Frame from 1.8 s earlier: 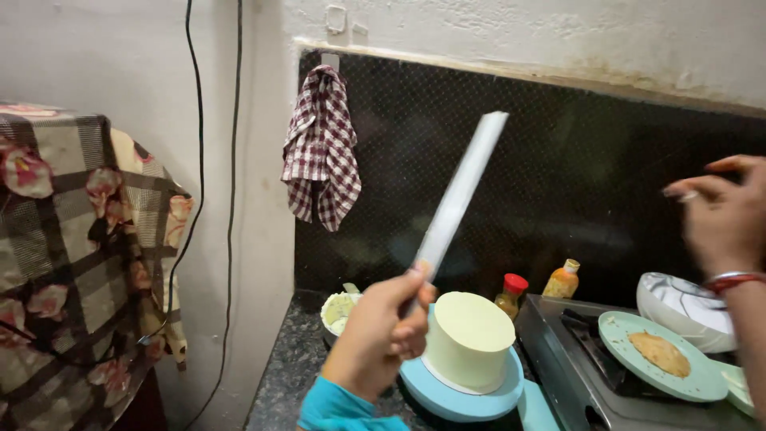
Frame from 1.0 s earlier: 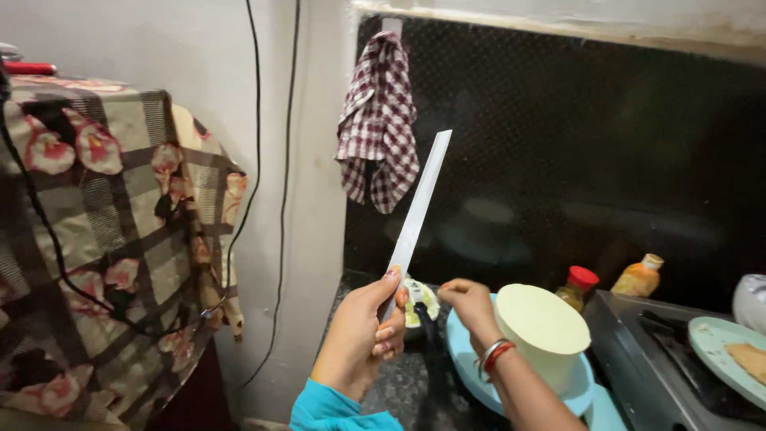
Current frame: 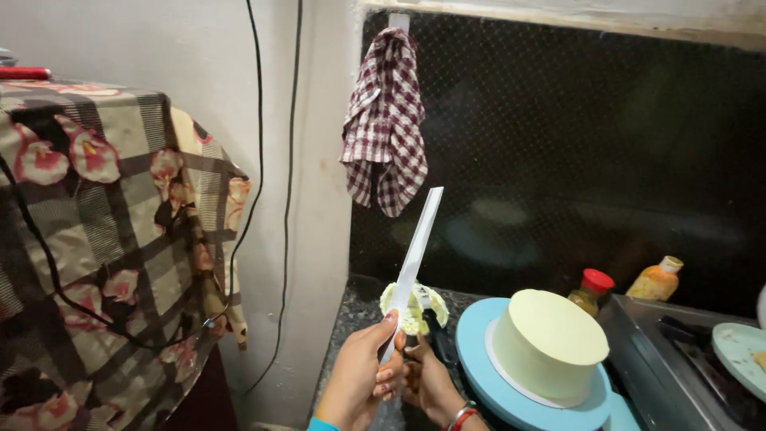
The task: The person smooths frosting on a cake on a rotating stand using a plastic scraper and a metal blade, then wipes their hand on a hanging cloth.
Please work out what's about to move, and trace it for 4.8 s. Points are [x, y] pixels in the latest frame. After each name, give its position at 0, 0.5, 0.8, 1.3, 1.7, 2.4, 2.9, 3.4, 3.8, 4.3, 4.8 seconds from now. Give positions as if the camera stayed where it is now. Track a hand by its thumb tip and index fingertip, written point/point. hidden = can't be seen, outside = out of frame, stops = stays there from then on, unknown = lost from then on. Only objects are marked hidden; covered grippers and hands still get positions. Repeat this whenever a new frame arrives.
long white plastic scraper strip: [413, 269] [501, 281] [658, 282] [710, 353] [679, 348] [670, 345] stops
blue rotating cake stand: [533, 374] [533, 374] [533, 374] [513, 373] [510, 368] [521, 371] stops
pale yellow frosted cake: [548, 345] [548, 345] [548, 345] [519, 344] [516, 341] [527, 344] stops
left hand: [390, 314]/[401, 347] [478, 324]/[491, 363] [642, 368]/[649, 405] [579, 421]/[563, 423] [536, 409]/[529, 411] [516, 407]/[508, 412] [505, 397]/[488, 405] [506, 398]/[486, 406] [506, 400]/[489, 406] stops
right hand: [417, 337]/[402, 355] [499, 316]/[476, 322] [675, 321]/[632, 303] [720, 386]/[721, 372] [711, 388]/[711, 376] [621, 392]/[616, 374] [637, 383]/[627, 381] [644, 384]/[637, 366] [646, 381]/[637, 363] [642, 383]/[632, 365] [624, 372]/[644, 362]

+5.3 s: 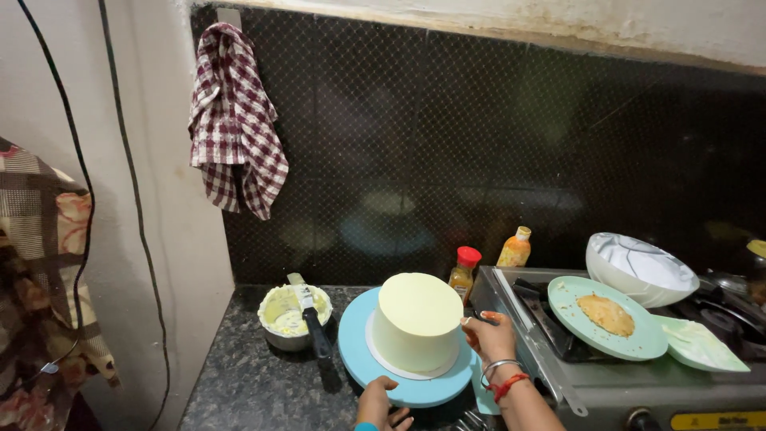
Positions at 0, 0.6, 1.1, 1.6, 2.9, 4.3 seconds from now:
right hand: [464, 321]/[483, 313] [470, 324]/[485, 312] [462, 321]/[481, 311] [462, 320]/[476, 313] [462, 323]/[474, 315] [484, 316]/[492, 314]

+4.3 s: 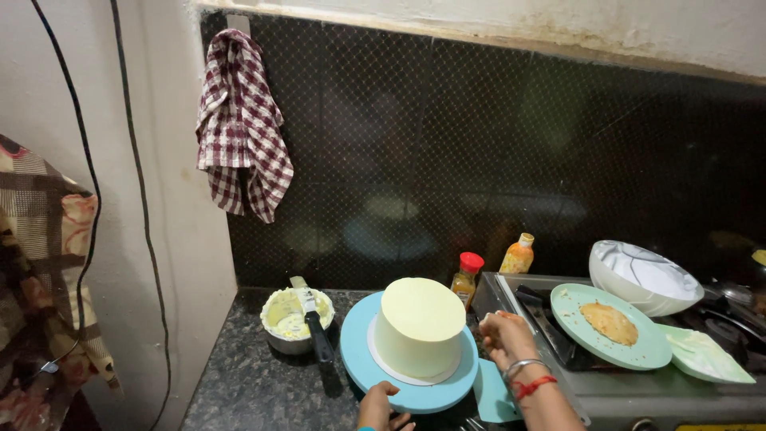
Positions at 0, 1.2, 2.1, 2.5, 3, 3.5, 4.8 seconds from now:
blue rotating cake stand: [409, 356] [423, 347] stops
maroon and white checkered cloth: [242, 126] [242, 126] [242, 126] [242, 126] [242, 126] [242, 126] [268, 137]
left hand: [393, 388]/[385, 399] [393, 335]/[380, 338] [351, 311]/[349, 304] [321, 305]/[323, 298] [294, 291]/[292, 286] [266, 248]/[268, 248] [254, 157]/[256, 170]
right hand: [485, 320]/[494, 318] [505, 345]/[521, 342] [483, 377]/[498, 383] [464, 393]/[460, 369] [396, 380]/[403, 364] [315, 316]/[312, 294] [281, 145]/[288, 154]

